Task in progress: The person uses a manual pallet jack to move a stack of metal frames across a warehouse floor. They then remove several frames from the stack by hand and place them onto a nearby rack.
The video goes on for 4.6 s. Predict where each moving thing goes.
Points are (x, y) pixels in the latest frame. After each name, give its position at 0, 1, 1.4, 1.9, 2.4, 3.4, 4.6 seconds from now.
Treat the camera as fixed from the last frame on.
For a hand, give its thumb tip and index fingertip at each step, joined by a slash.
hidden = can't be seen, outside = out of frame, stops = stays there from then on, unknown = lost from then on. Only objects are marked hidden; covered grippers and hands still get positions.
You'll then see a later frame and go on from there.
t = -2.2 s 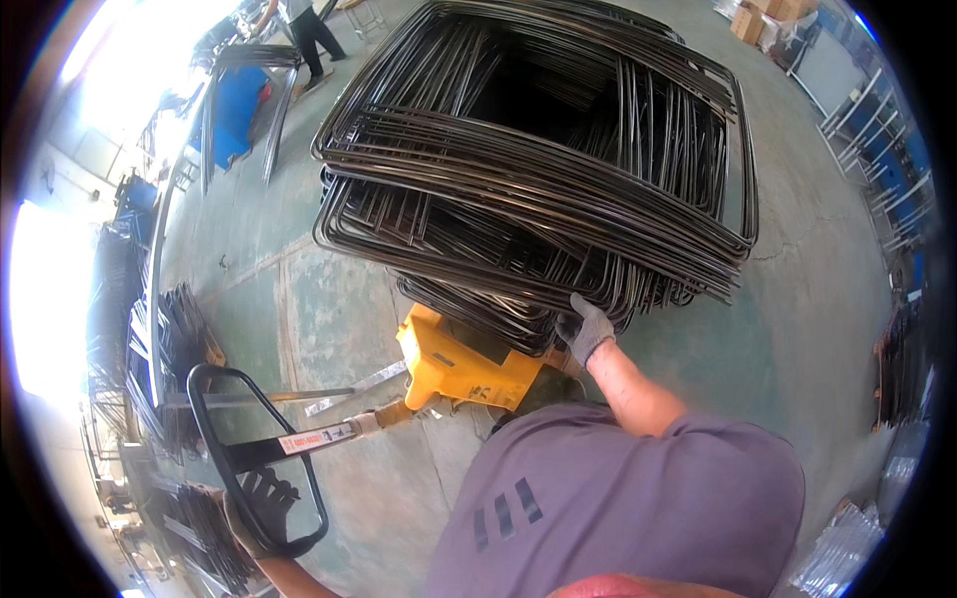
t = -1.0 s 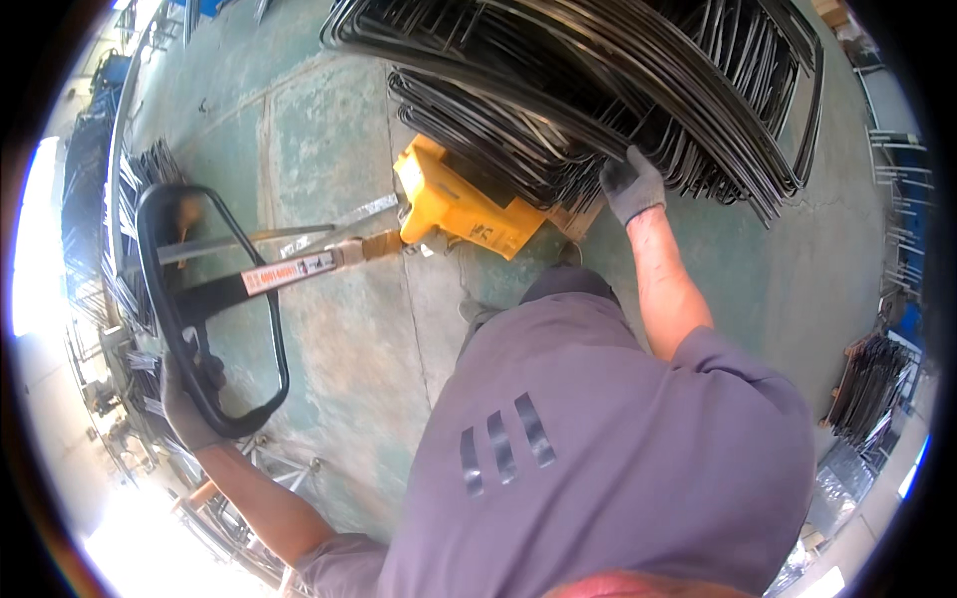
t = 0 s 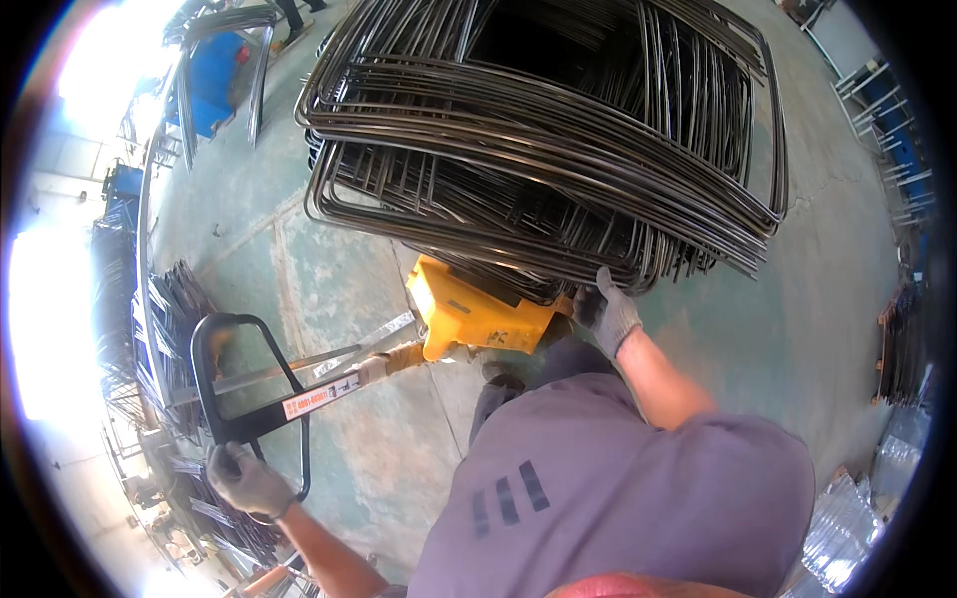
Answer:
bundle of U-shaped metal frames: (553, 161) (547, 159) (546, 159) (519, 157) (564, 148) (703, 123) outside
left hand: (231, 440)/(225, 443) (494, 233)/(507, 229) (490, 241)/(503, 240) (496, 233)/(505, 237) (472, 154)/(508, 157) (558, 49)/(555, 36) (560, 66)/outside
right hand: (603, 266)/(592, 284) (587, 187)/(584, 138) (595, 176)/(587, 156) (560, 172)/(551, 151) (587, 159)/(578, 142) (811, 203)/(807, 180) unknown

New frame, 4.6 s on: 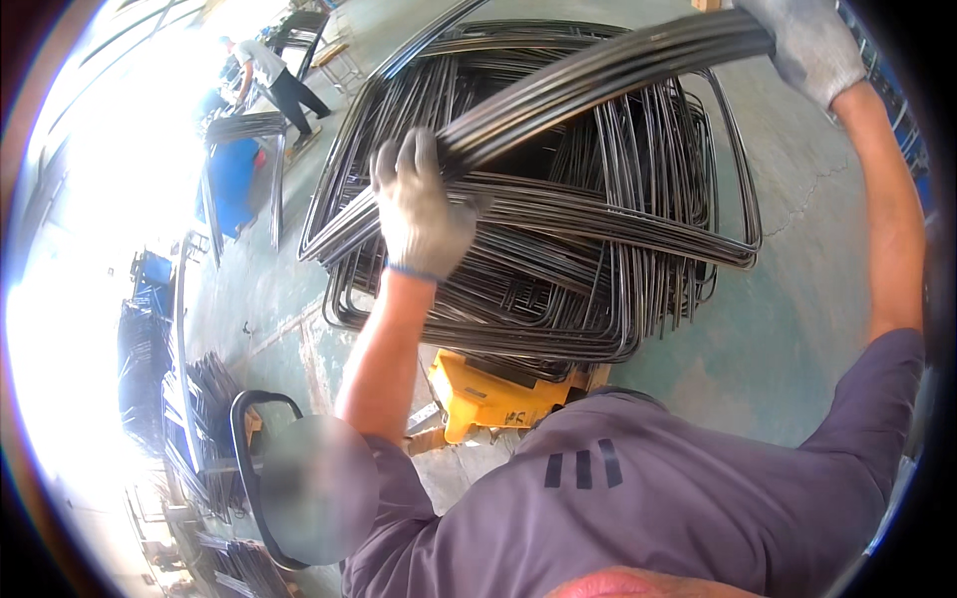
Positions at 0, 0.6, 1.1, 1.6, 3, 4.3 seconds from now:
bundle of U-shaped metal frames: (553, 93) (384, 35) (304, 232) (257, 355) (155, 472) (184, 524)
left hand: (473, 193)/(421, 134) (381, 85)/(360, 66) (307, 150)/(294, 131) (229, 492)/(216, 477) (161, 484)/(153, 454) (199, 525)/(196, 512)
right hand: (784, 28)/(758, 6) outside unknown

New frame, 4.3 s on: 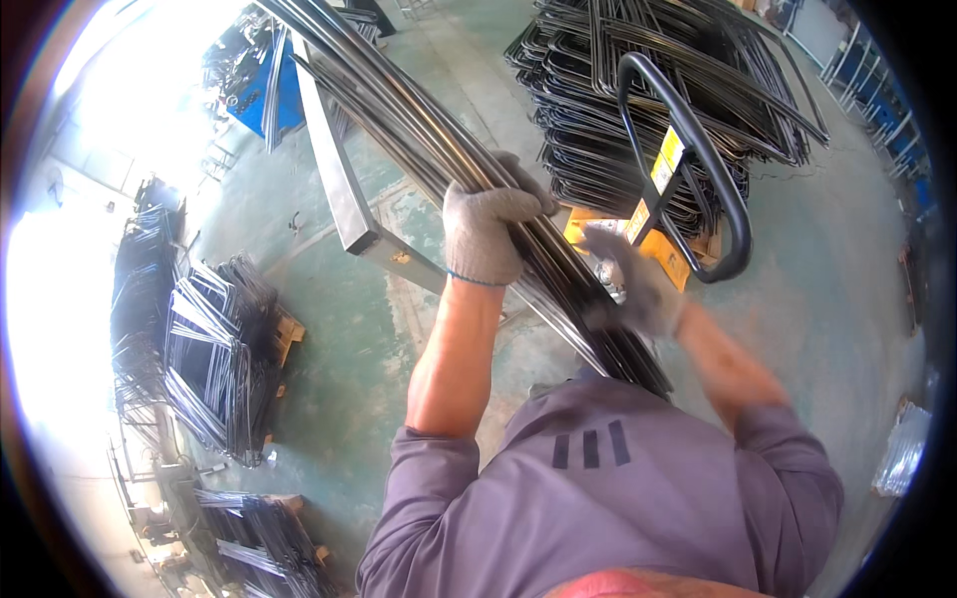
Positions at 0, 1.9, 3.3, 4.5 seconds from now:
bundle of U-shaped metal frames: (478, 187) (368, 125) (412, 80) (412, 80)
bundle of U-shaped metal frames: (718, 75) (718, 75) (718, 75) (753, 116)
left hand: (525, 204)/(521, 166) (324, 77)/(322, 86) (653, 285)/(646, 282) (770, 63)/(769, 72)
right hand: (586, 323)/(591, 232) (358, 64)/(367, 45) (780, 312)/(780, 311) (825, 97)/(830, 103)

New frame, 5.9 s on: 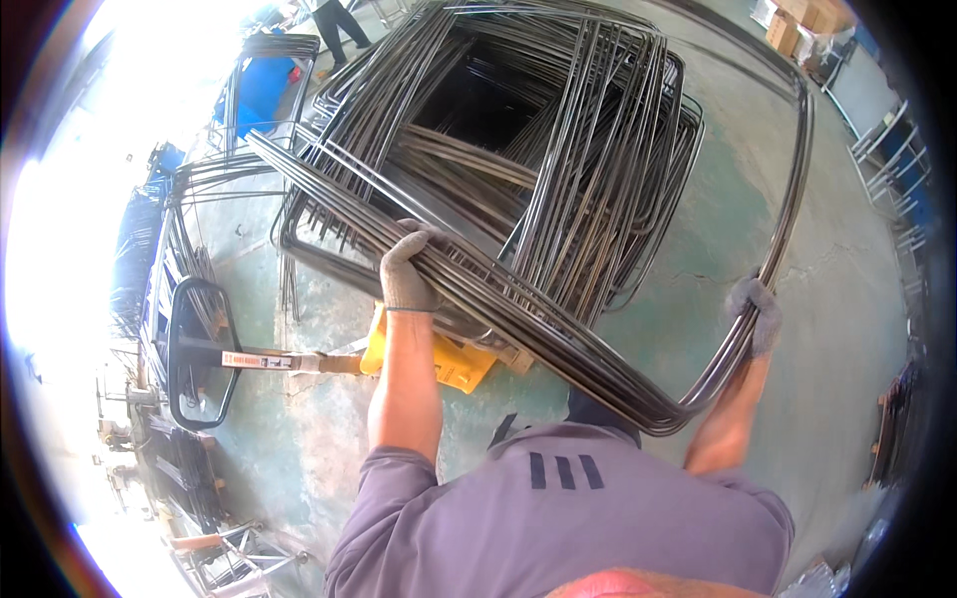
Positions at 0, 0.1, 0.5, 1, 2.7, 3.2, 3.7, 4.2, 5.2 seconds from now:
bundle of U-shaped metal frames: (516, 311) (519, 334) (523, 384) (451, 342) (256, 353) (147, 266) (190, 256) (224, 203) (239, 168)
left hand: (421, 240)/(416, 227) (401, 275)/(396, 262) (374, 351)/(379, 329) (228, 372)/(225, 357) (190, 408)/(188, 409) (200, 378)/(200, 375) (144, 334)/(142, 327) (140, 302)/(137, 296) (163, 229)/(161, 220)
right hand: (754, 285)/(750, 272) (753, 340)/(752, 320) (691, 545)/(728, 500) outside/(682, 581) (93, 436)/(87, 428) (103, 389)/(100, 382) (143, 279)/(143, 274) (177, 201)/(177, 198) (206, 166)/(209, 164)

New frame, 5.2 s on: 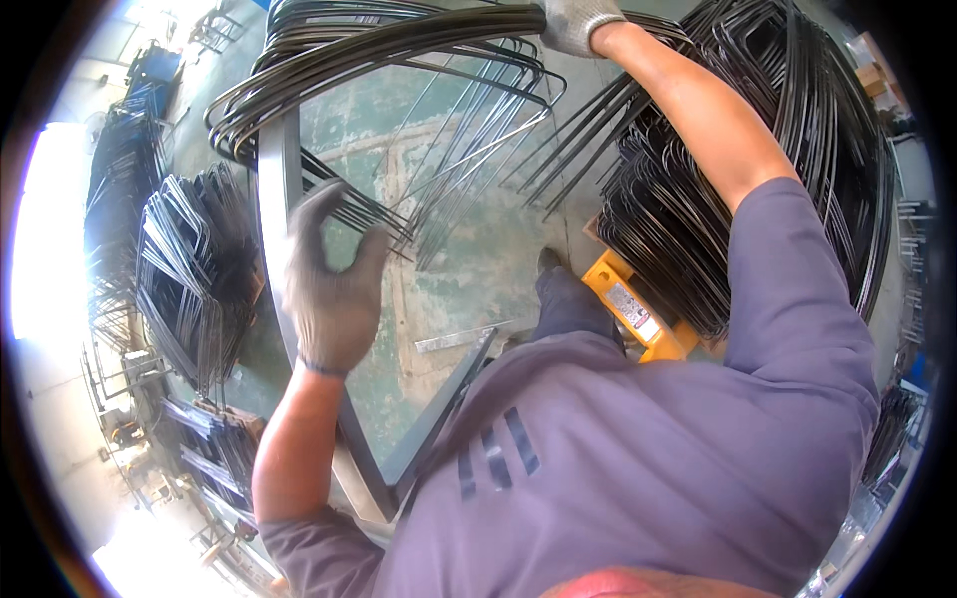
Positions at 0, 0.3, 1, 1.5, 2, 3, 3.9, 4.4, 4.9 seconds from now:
bundle of U-shaped metal frames: (404, 42) (464, 18) (374, 32) outside outside outside hidden hidden hidden
bundle of U-shaped metal frames: hidden hidden hidden hidden hidden hidden (779, 29) (809, 152) (811, 225)
left hand: (367, 233)/(333, 190) (397, 60)/(395, 50) (394, 5)/(380, 10) outside outside outside (675, 7)/(687, 20) (808, 131)/(824, 148) (811, 156)/(829, 167)
right hand: (542, 25)/(545, 22) (551, 11)/(541, 4) (525, 39)/(527, 29) outside outside outside (482, 26)/(468, 38) (714, 155)/(697, 183) (775, 344)/(752, 376)

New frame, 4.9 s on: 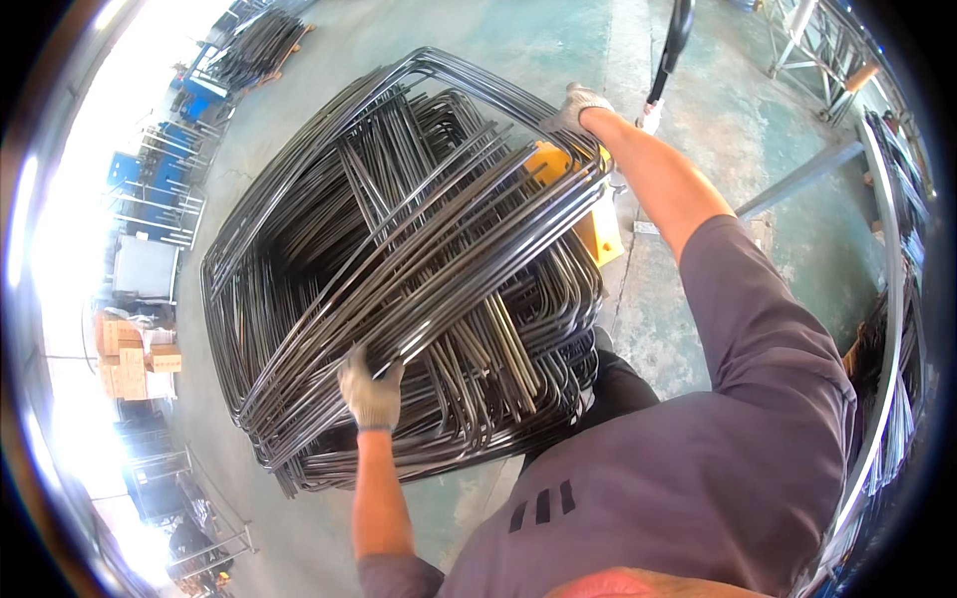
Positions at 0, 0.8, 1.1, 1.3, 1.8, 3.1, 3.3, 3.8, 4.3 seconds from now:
bundle of U-shaped metal frames: (478, 277) (508, 216) (516, 232) (519, 255) (526, 516) outside outside outside hidden
bundle of U-shaped metal frames: (404, 247) (404, 247) (404, 247) (404, 247) (404, 247) (404, 247) (404, 247) (404, 247) (340, 265)
left hand: (396, 368)/(359, 349) (425, 336)/(379, 293) (413, 347)/(385, 301) (394, 358)/(385, 321) (380, 473)/(367, 458) (765, 571)/(779, 575) (763, 515)/(780, 514) (629, 548)/(640, 544) (279, 377)/(265, 363)
right hand: (542, 128)/(570, 103) (522, 98)/(528, 101) (538, 97)/(539, 99) (555, 96)/(553, 97) (705, 151)/(689, 147) unknown

